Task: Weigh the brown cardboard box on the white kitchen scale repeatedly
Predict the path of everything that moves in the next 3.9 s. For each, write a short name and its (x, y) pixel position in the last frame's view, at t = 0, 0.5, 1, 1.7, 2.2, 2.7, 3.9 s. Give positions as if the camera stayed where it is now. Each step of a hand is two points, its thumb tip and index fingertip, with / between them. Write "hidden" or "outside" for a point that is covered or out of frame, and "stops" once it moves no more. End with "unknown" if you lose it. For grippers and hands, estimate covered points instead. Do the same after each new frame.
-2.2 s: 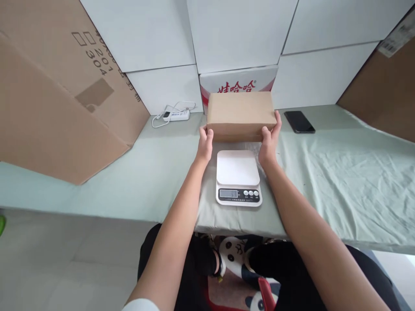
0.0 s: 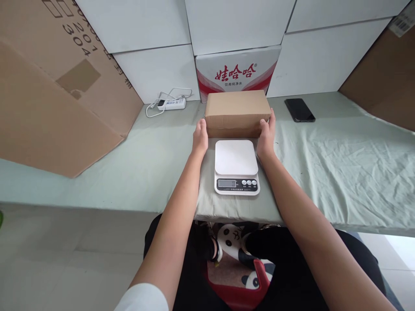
small brown cardboard box: (237, 113) (237, 113) (237, 113) (241, 111) (241, 137) stops
right hand: (261, 119)/(265, 107) (259, 119)/(259, 110) (259, 119)/(259, 109) (272, 134)/(276, 110) (272, 166)/(275, 143) (272, 166)/(276, 141) (290, 157)/(294, 139)

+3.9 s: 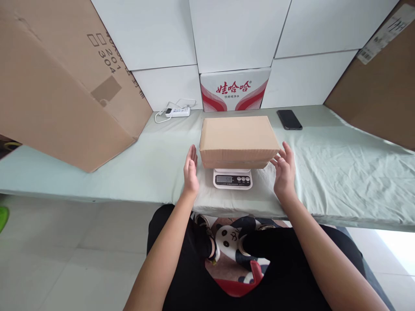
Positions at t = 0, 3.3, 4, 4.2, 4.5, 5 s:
small brown cardboard box: (239, 142) (239, 142) (235, 123) (235, 123) (235, 114) (239, 135)
left hand: (189, 158)/(193, 144) (187, 124)/(191, 123) (207, 127)/(212, 125) (208, 127)/(213, 125) (206, 124)/(210, 115) (206, 157)/(211, 142)
right hand: (277, 157)/(281, 142) (291, 124)/(296, 118) unknown

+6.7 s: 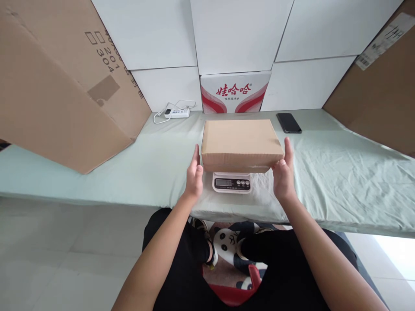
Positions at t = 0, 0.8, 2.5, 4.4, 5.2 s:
small brown cardboard box: (241, 145) (241, 145) (241, 112) (233, 124) (238, 141)
left hand: (199, 164)/(200, 145) (195, 163)/(195, 144) (200, 128)/(212, 118) (201, 127)/(210, 123) (194, 161)/(206, 145)

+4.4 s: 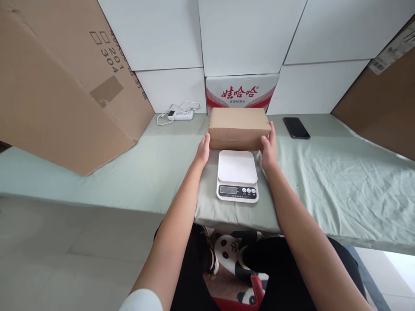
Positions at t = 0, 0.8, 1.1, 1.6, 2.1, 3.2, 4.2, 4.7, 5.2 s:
small brown cardboard box: (239, 128) (244, 146) (244, 149) (248, 151) (248, 152) (247, 143) (241, 129) stops
left hand: (206, 131)/(214, 126) (198, 168)/(210, 150) (197, 170)/(210, 152) (202, 171)/(211, 152) (184, 166)/(190, 146) (204, 168)/(211, 142) (205, 129)/(200, 121) unknown
right hand: (260, 136)/(267, 121) (267, 173)/(288, 144) (268, 175)/(287, 148) (271, 177)/(289, 149) (288, 171)/(307, 147) (276, 162)/(294, 136) unknown

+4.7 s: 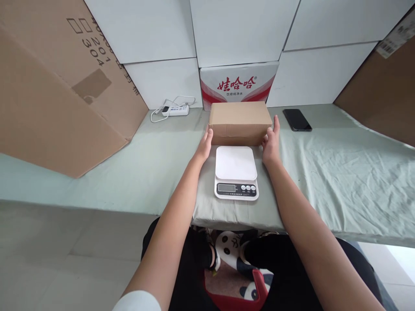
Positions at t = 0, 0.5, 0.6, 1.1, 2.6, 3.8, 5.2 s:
small brown cardboard box: (240, 123) (242, 122) (243, 120) (243, 141) (244, 147) (245, 137) (237, 122)

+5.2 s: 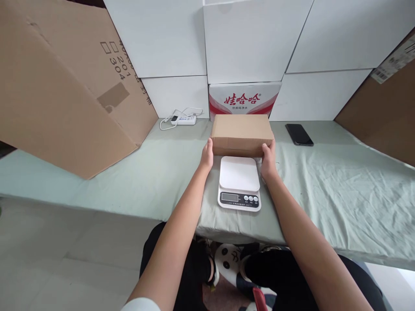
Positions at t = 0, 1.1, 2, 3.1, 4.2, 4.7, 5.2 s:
small brown cardboard box: (241, 135) (247, 159) (249, 159) (247, 155) (242, 136) stops
left hand: (208, 136)/(219, 136) (201, 175)/(215, 158) (194, 173)/(198, 152) (205, 173)/(213, 155) (208, 137)/(204, 133) (208, 138)/(211, 135) unknown
right hand: (262, 145)/(264, 131) (273, 180)/(284, 156) (299, 177)/(312, 155) (277, 175)/(275, 158) unknown

